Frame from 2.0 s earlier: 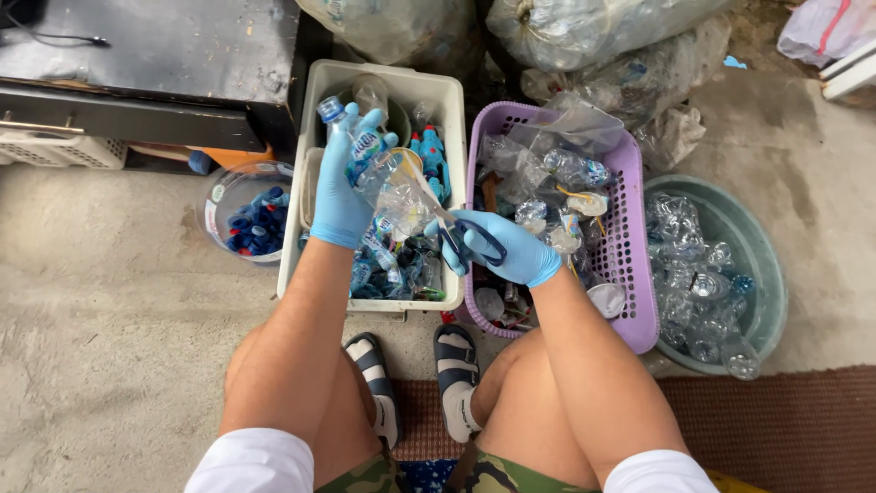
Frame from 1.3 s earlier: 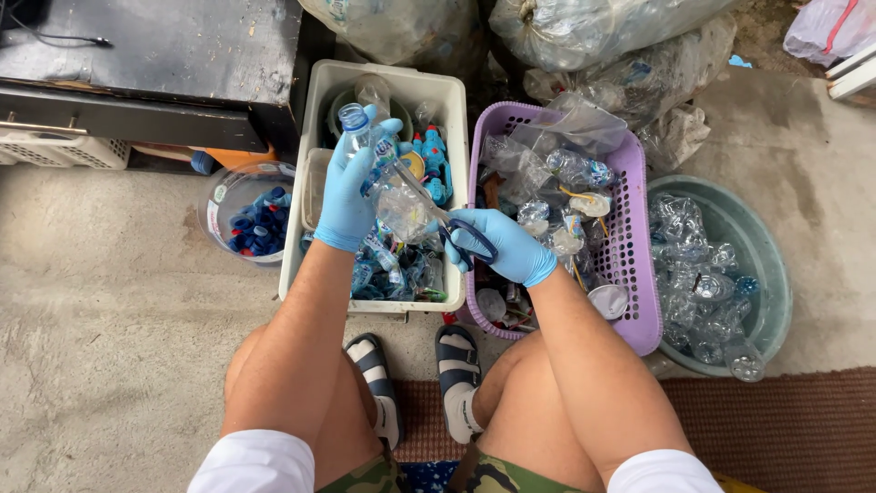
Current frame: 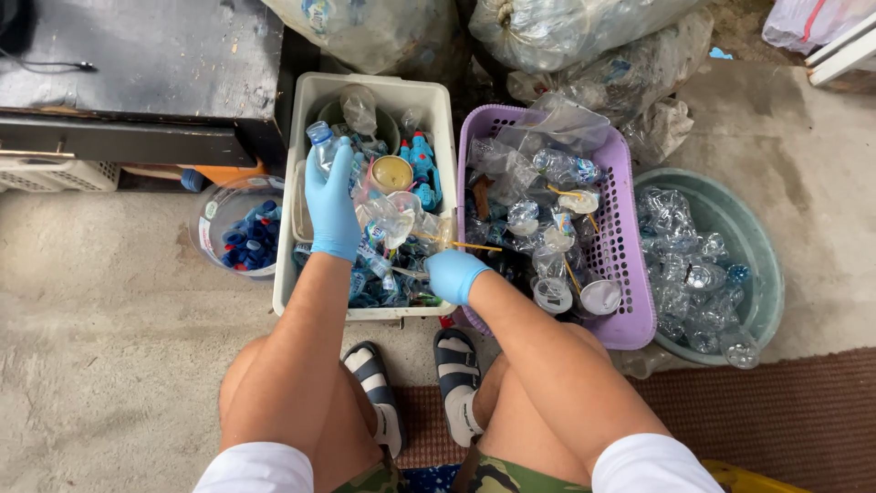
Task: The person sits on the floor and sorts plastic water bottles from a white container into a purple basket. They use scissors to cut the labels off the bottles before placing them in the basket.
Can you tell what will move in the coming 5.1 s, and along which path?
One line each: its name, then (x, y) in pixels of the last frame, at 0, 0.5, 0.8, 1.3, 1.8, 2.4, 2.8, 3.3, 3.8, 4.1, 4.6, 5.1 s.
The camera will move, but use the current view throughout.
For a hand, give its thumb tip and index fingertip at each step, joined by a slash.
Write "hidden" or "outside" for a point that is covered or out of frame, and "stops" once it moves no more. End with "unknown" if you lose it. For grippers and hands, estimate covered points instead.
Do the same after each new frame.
clear Aqua water bottle: (353, 181) (369, 191) (412, 207) (429, 186) (422, 190) (434, 178) (428, 191) (426, 182) (448, 182) (483, 180) (619, 203) (701, 300)
blue Aqua label: (349, 170) (362, 180) (408, 193) (433, 174) (424, 181) (428, 180) (423, 191) (422, 190) (396, 188) (377, 201) stops
left hand: (344, 145)/(316, 138) (354, 154)/(336, 137) (395, 172)/(391, 145) (421, 190)/(392, 190) (415, 189)/(408, 191) (389, 180)/(387, 185) (403, 181)/(408, 173) (417, 188)/(403, 170) (391, 190)/(386, 187) (363, 203)/(360, 199) (448, 210)/(441, 206) (504, 266)/(501, 236)
right hand: (431, 286)/(439, 284) (446, 232)/(437, 212) (412, 221)/(428, 182) (431, 199)/(435, 194) (425, 206)/(428, 203) (431, 196)/(435, 194) (424, 196)/(444, 191) (418, 206)/(416, 187) (436, 204)/(443, 171) (476, 192)/(484, 162) (622, 205)/(635, 196) (707, 316)/(738, 316)

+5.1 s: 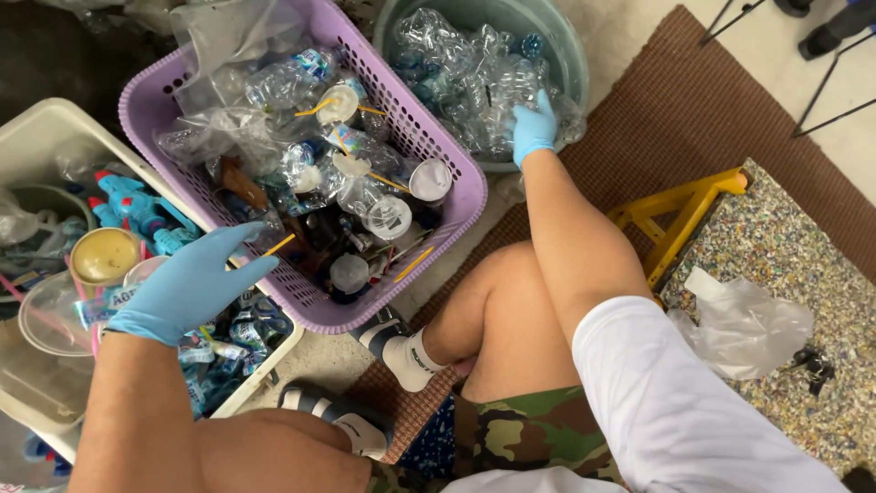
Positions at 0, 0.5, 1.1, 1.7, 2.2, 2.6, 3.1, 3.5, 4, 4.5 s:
clear Le Minerale bottle: (372, 153) (372, 153) (372, 153) (372, 153) (372, 153) (362, 138) (342, 86) (292, 209) (149, 270) (96, 284)
Le Minerale label: (350, 141) (350, 141) (350, 141) (350, 141) (350, 141) (346, 131) (340, 87) (289, 219) (172, 287) (142, 307)
light blue bottle cap: hidden hidden hidden hidden hidden hidden hidden (224, 185) outside outside
clear crumpled bottle: (568, 123) (573, 126) (544, 90) (551, 62) stops
left hand: (274, 261)/(255, 224) (268, 276)/(252, 239) (254, 288)/(243, 265) (247, 301)/(229, 274) (249, 288)/(246, 264) (245, 290)/(231, 270) (233, 294)/(216, 264) (179, 232)/(257, 229) (102, 292)/(146, 274) (90, 342)/(44, 293)
right hand: (518, 112)/(542, 88) (559, 88)/(581, 82) (495, 102)/(524, 80) (476, 86)/(485, 59) (438, 49)/(429, 43) (363, 161)/(359, 140) (325, 140)/(336, 88) (275, 235)/(223, 192) (235, 262)/(130, 250) (181, 284)/(119, 267)

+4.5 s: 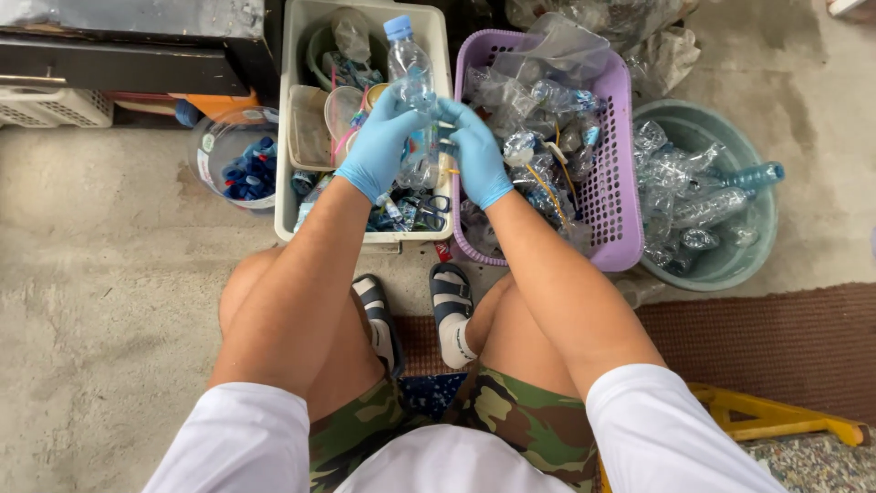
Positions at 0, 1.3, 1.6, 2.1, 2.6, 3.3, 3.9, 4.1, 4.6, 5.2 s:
clear Le Minerale bottle: (412, 103) (441, 129) (440, 132) (436, 128) (439, 131) (437, 132) (431, 105) (442, 87) (375, 100) (391, 82)
Le Minerale label: (416, 134) hidden hidden hidden hidden hidden hidden hidden (371, 120) (412, 109)
light blue bottle cap: (397, 27) (407, 109) (406, 113) (396, 107) (288, 90) hidden hidden hidden hidden hidden
left hand: (427, 117)/(421, 80) (415, 105)/(411, 111) (417, 99)/(390, 110) (402, 104)/(397, 115) (304, 85)/(307, 77) (224, 142)/(220, 139) (378, 126)/(372, 81) (433, 165)/(417, 69) (390, 90)/(390, 47) (377, 62)/(388, 33)
right hand: (451, 138)/(434, 104) (438, 157)/(444, 115) (438, 155)/(443, 115) (437, 155)/(441, 111) (430, 153)/(430, 113) (419, 156)/(419, 115) (409, 125)/(415, 89) (415, 105)/(427, 78) (448, 125)/(445, 120) (435, 214)/(432, 215)

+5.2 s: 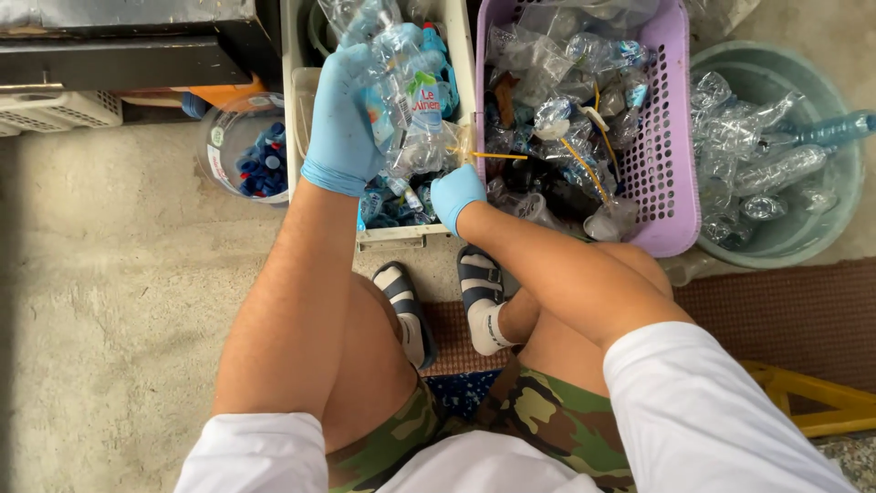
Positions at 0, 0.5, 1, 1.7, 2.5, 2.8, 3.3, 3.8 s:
dark-handled scissors: (435, 196) (493, 126) (492, 148) (467, 150) (472, 162) (471, 170) (447, 171) (453, 163)
clear Le Minerale bottle: (390, 68) (350, 50) (337, 43) (311, 49) (305, 61) (312, 74) (305, 61) (284, 61)
Le Minerale label: (418, 99) (373, 66) (361, 48) (341, 62) (338, 74) (344, 88) (337, 74) (311, 62)
left hand: (369, 52)/(380, 10) (326, 27)/outside (281, 29)/outside (244, 37)/outside (242, 45)/(261, 37) (253, 53)/(281, 2) (242, 52)/(264, 35) (205, 45)/(220, 80)
right hand: (453, 202)/(450, 202) (499, 163)/(494, 120) (535, 159)/(479, 154) (491, 175)/(460, 159) (502, 188)/(466, 172) (501, 197)/(461, 183) (461, 195)/(436, 177) (456, 188)/(442, 168)

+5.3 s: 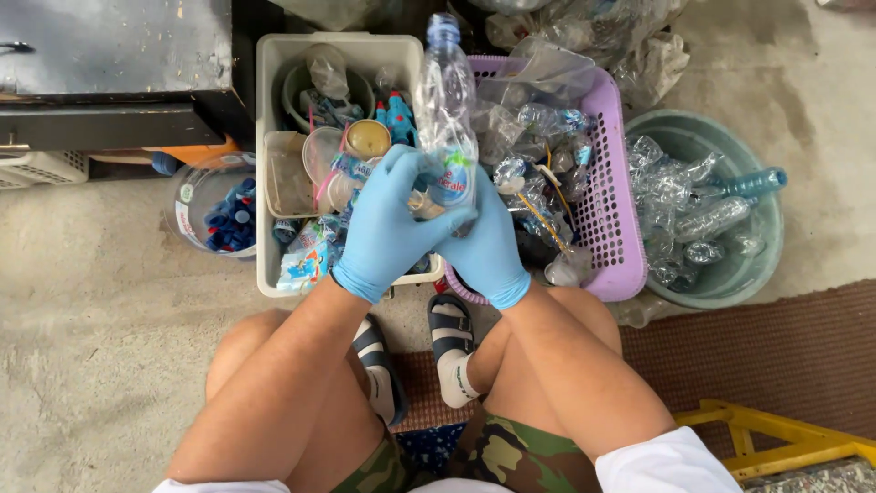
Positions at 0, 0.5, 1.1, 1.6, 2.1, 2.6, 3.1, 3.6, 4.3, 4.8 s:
Le Minerale label: (450, 175) (460, 176) (458, 173) (461, 173) (455, 174) (457, 170) stops
left hand: (458, 182)/(434, 167) (459, 191)/(447, 192) (458, 188)/(451, 189) (443, 179)/(440, 177) (427, 174)/(421, 173) (431, 175)/(426, 178) (427, 171)/(418, 176) (441, 175)/(429, 166) (433, 182)/(425, 183) (426, 190)/(421, 187)
right hand: (448, 193)/(441, 166) (454, 204)/(468, 157) (441, 215)/(478, 151) (429, 227)/(483, 152) (431, 218)/(460, 158) (429, 220)/(465, 157) (434, 214)/(465, 152) (434, 206)/(457, 159) (441, 211)/(462, 159) (446, 205)/(457, 148)

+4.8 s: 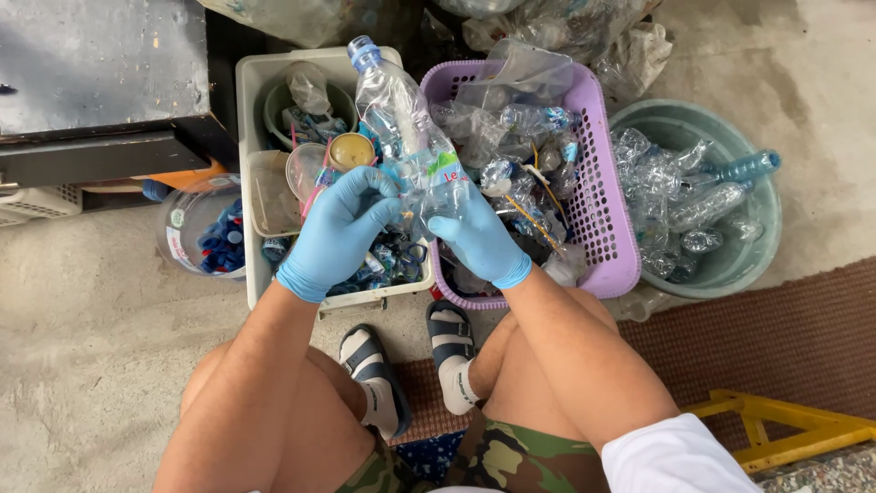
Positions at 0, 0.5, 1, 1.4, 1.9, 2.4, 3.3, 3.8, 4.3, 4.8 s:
clear Le Minerale bottle: (411, 134) (406, 130) (388, 143) (397, 151) (398, 157) (388, 155) (383, 142) (394, 132) (425, 133) (475, 102)
Le Minerale label: (434, 173) (426, 167) (416, 173) (417, 179) (419, 184) (407, 187) (393, 184) (375, 181) (374, 175) (333, 184)
left hand: (400, 199)/(395, 196) (408, 192)/(388, 179) (402, 193)/(383, 190) (404, 190)/(391, 200) (406, 206)/(397, 199) (387, 193)/(381, 202) (380, 177)/(393, 186) (387, 175)/(378, 173) (405, 191)/(391, 182) (335, 198)/(324, 172)
right hand: (424, 212)/(431, 155) (417, 209)/(435, 148) (436, 201)/(437, 136) (402, 231)/(429, 150) (402, 235)/(432, 161) (392, 228)/(417, 163) (419, 206)/(431, 159) (436, 198)/(441, 151) (408, 223)/(446, 135) (447, 172)/(498, 121)

